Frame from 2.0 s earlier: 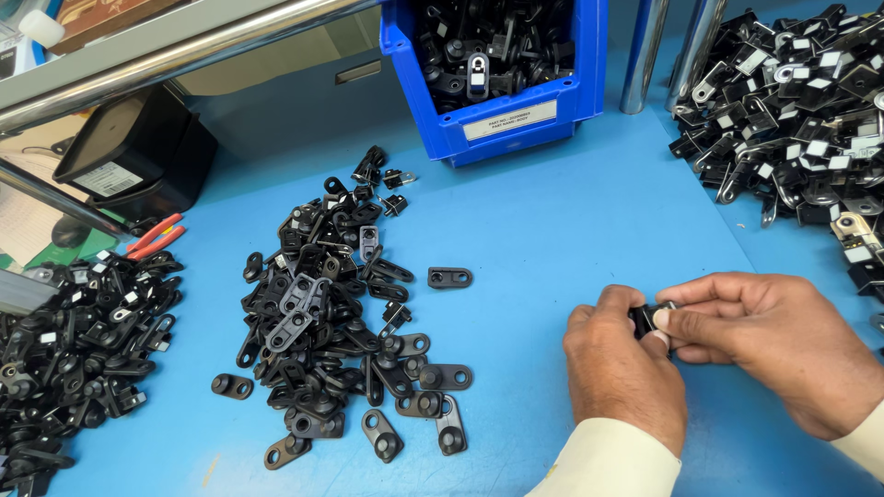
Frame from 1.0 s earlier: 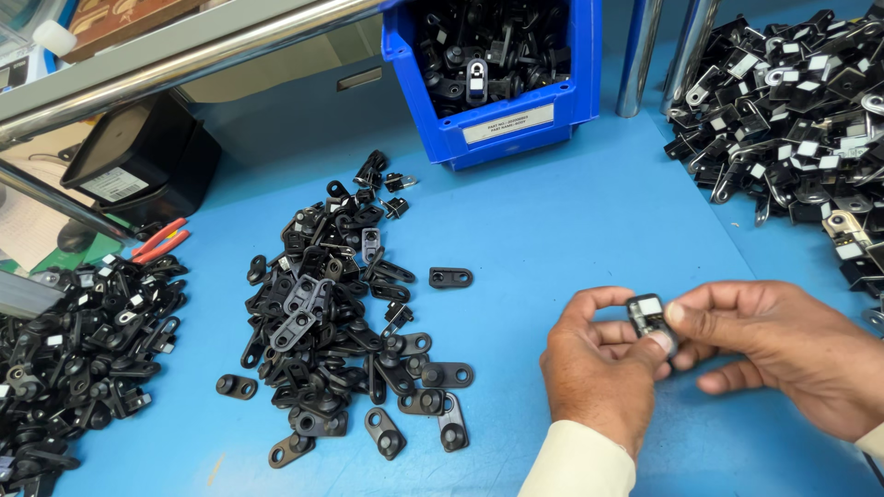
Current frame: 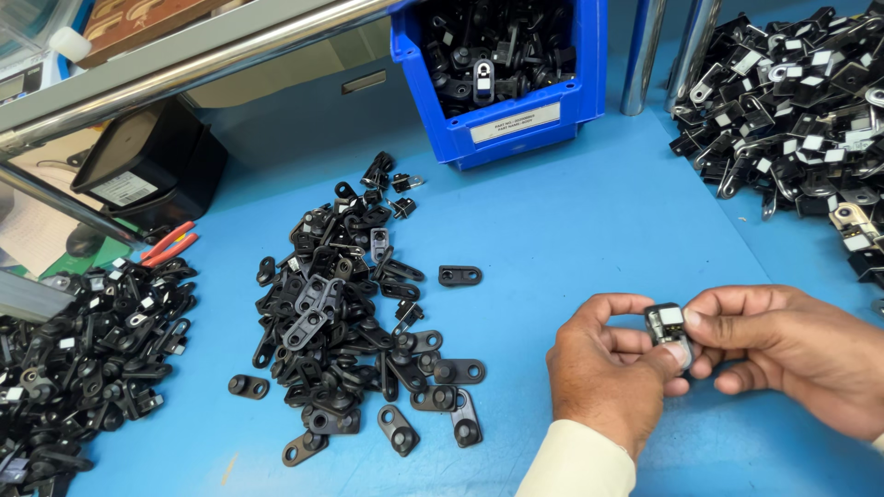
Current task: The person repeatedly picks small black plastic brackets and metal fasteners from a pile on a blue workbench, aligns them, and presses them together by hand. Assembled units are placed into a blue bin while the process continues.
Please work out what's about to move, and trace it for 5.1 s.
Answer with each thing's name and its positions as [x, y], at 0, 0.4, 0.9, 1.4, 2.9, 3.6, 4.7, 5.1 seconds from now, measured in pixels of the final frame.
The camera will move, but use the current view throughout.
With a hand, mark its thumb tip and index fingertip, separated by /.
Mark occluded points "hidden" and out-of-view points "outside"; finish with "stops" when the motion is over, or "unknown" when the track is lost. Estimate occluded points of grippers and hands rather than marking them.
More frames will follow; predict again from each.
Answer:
black plastic and metal bracket assembly: [668, 333] [666, 337] [662, 331] [644, 332] [671, 321] [673, 319] [682, 314] [683, 317]
left hand: [674, 350]/[650, 312] [666, 356]/[649, 318] [671, 345]/[650, 308] [658, 348]/[639, 303] [681, 318]/[644, 306] [675, 312]/[652, 321] [678, 320]/[670, 330] [674, 318]/[674, 332]
right hand: [689, 317]/[684, 340] [703, 336]/[699, 344] [709, 349]/[700, 361] [697, 373]/[689, 349] [706, 322]/[697, 324] [699, 314]/[689, 307] [703, 323]/[692, 304] [708, 336]/[702, 313]

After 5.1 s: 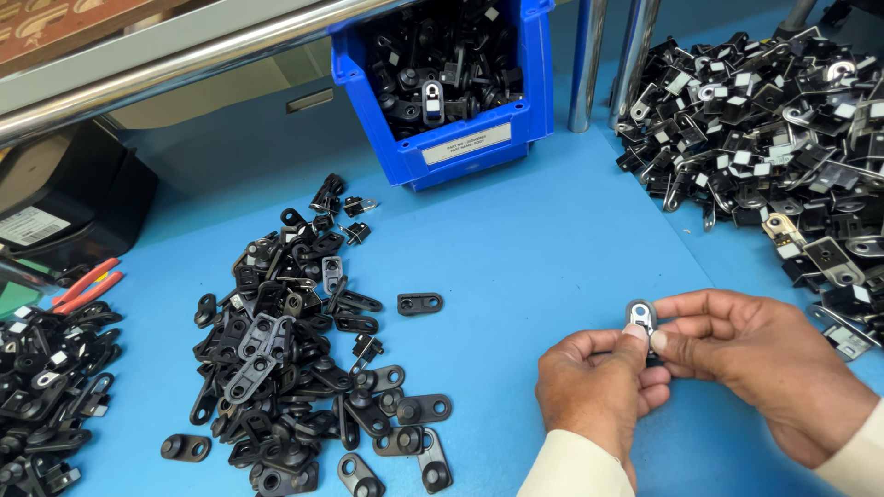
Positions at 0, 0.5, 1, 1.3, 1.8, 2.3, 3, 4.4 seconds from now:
black plastic and metal bracket assembly: [641, 324] [623, 310] [670, 316] [650, 323] [487, 121] hidden hidden hidden
black oval plastic piece: [420, 304] [420, 304] [420, 304] [420, 304] [420, 304] [420, 304] [448, 285] [477, 316]
metal angle bracket with white pad: hidden hidden hidden hidden hidden hidden [715, 202] [624, 304]
left hand: [633, 327]/[634, 341] [623, 311]/[622, 331] [680, 338]/[642, 317] [641, 344]/[628, 319] [573, 358]/[557, 336] [419, 304]/[406, 274] [441, 279]/[426, 286] [466, 315]/[457, 309]
right hand: [665, 340]/[657, 317] [697, 332]/[686, 310] [698, 302]/[682, 297] [687, 316]/[670, 310] [523, 109]/[512, 98] [697, 318]/[686, 314] [718, 210]/[711, 190] [621, 319]/[626, 294]

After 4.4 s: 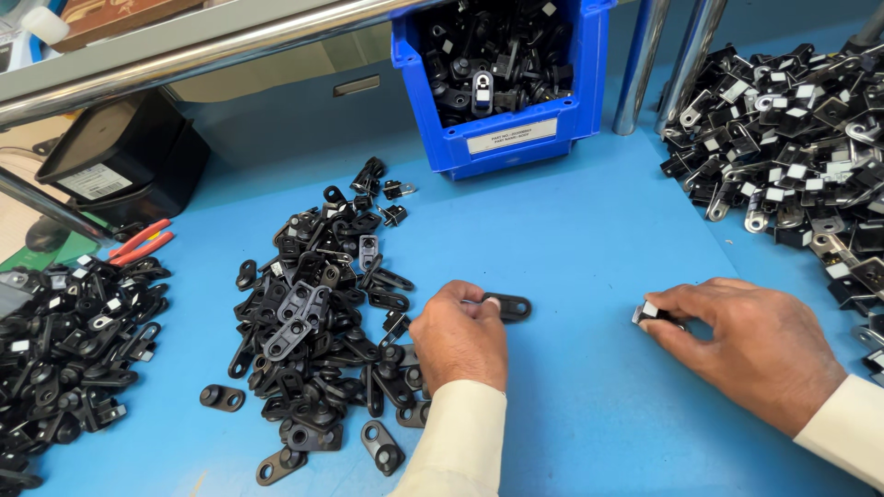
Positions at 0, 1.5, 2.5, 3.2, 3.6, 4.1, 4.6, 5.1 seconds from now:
black oval plastic piece: [503, 308] [649, 331] [635, 339] [632, 334] [645, 334] [650, 344] [648, 355] [635, 357]
metal angle bracket with white pad: [651, 313] [654, 320] [636, 328] [635, 328] [640, 327] [646, 338] [643, 349] [631, 352]
left hand: [489, 308]/[481, 301] [637, 349]/[633, 334] [619, 350]/[616, 333] [638, 359]/[617, 327] [658, 345]/[625, 317] [664, 355]/[634, 319] [659, 360]/[630, 327] [639, 371]/[620, 337]
right hand: [646, 328]/[654, 303] [662, 328]/[658, 316] [646, 335]/[643, 313] [645, 330]/[639, 318] [670, 322]/[666, 338] [667, 332]/[666, 355] [660, 342]/[658, 365] [653, 346]/[655, 367]

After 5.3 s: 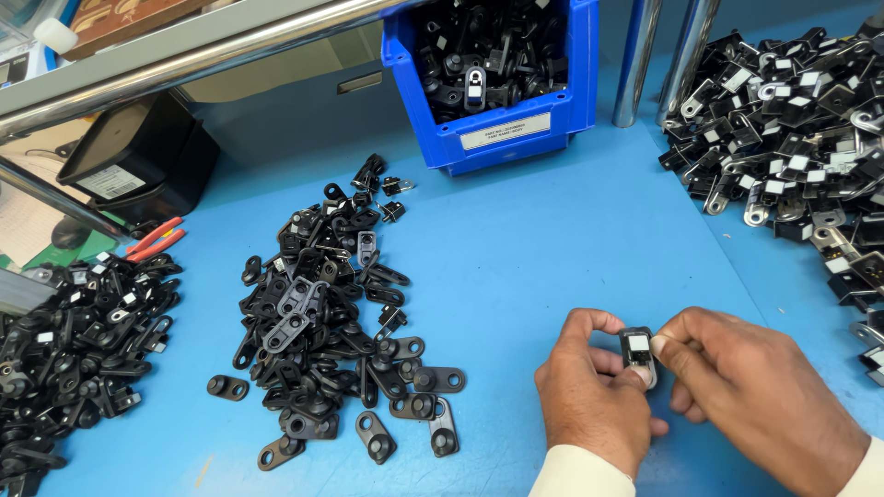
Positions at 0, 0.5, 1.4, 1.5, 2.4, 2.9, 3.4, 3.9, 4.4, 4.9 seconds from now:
black oval plastic piece: [637, 356] [657, 340] [642, 318] [635, 314] [669, 329] [631, 319] [628, 319] [633, 326] [650, 318] [635, 327]
metal angle bracket with white pad: [638, 352] [654, 335] [639, 314] [631, 309] [672, 329] [632, 321] [628, 320] [636, 325] [650, 314] [641, 323]
left hand: [641, 369]/[629, 334] [663, 355]/[644, 319] [650, 323]/[626, 305] [644, 322]/[613, 295] [657, 318]/[658, 312] [624, 323]/[612, 301] [619, 325]/[611, 306] [628, 327]/[621, 325] [642, 364]/[607, 311] [624, 339]/[614, 324]
right hand: [676, 350]/[671, 363] [680, 345]/[670, 362] [677, 343]/[669, 345] [676, 344]/[668, 331] [728, 340]/[711, 344] [693, 334]/[674, 340] [669, 334]/[658, 343] [672, 335]/[659, 333] [693, 315]/[680, 318] [677, 325]/[665, 329]

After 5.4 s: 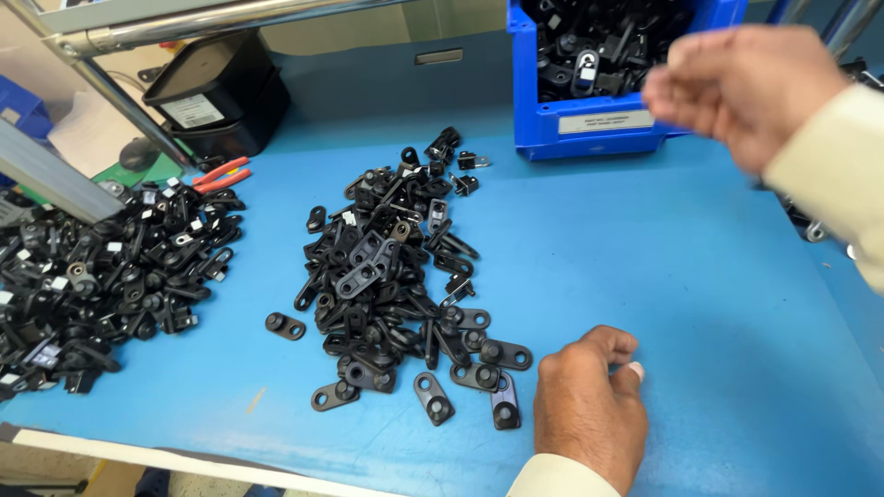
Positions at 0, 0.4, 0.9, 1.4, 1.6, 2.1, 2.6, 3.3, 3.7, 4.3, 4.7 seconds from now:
black oval plastic piece: [507, 355] [507, 355] [507, 355] [507, 355] [505, 356] [589, 337] [612, 376] [632, 371] [659, 392] [665, 375] [660, 377]
metal angle bracket with white pad: hidden hidden outside [773, 340] [759, 324] [712, 312] [721, 322] [707, 318] [697, 370] [682, 367] [672, 382]
left hand: [630, 372]/[629, 350] [545, 337]/[549, 319] [584, 365]/[591, 347] [464, 335]/[455, 308] [497, 363]/[489, 326] [564, 340]/[576, 318] [585, 382]/[593, 323] [618, 357]/[611, 361] [641, 371]/[637, 367] [649, 367]/[649, 382] [648, 371]/[644, 368]
right hand: [673, 49]/[666, 63] [862, 370]/[863, 363] outside [813, 345]/[770, 320] [779, 292]/[767, 270] [704, 332]/[703, 295] [724, 344]/[725, 300] [702, 334]/[715, 307] [702, 396]/[710, 370] [686, 391]/[694, 364] [678, 400]/[667, 367]

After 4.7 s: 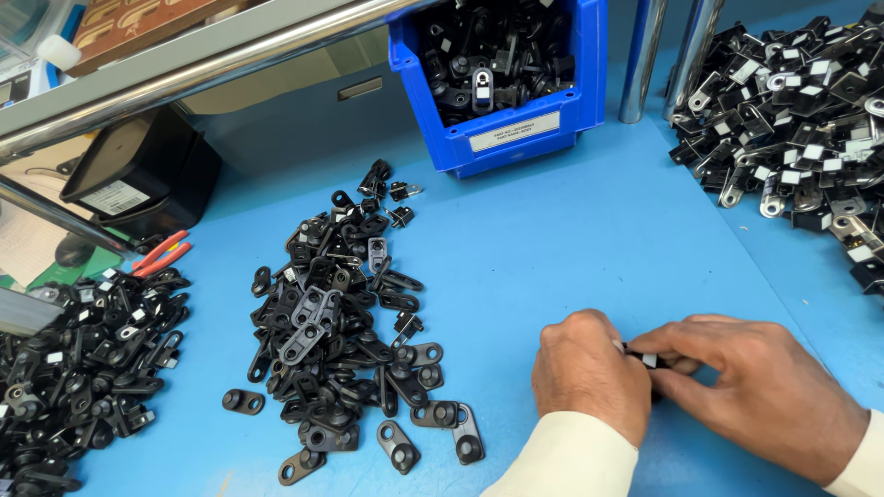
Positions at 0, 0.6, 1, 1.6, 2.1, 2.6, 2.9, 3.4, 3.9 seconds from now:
black oval plastic piece: [631, 359] [654, 328] [633, 326] [624, 333] [648, 344] [646, 337] [656, 330] [642, 323] [680, 328]
metal angle bracket with white pad: [646, 359] [657, 323] [641, 325] [627, 326] [648, 337] [645, 333] [653, 323] [637, 321] [686, 327]
left hand: [618, 356]/[614, 353] [651, 358]/[644, 346] [638, 354]/[616, 326] [631, 353]/[609, 315] [651, 357]/[634, 321] [645, 356]/[637, 316] [659, 350]/[641, 305] [655, 326]/[617, 311] [669, 312]/[655, 314]
right hand: [655, 376]/[639, 345] [668, 333]/[655, 330] [672, 321]/[657, 323] [663, 325]/[657, 316] [679, 331]/[671, 351] [689, 370]/[681, 340] [683, 360]/[680, 371] [688, 351]/[672, 334] [732, 333]/[712, 336]

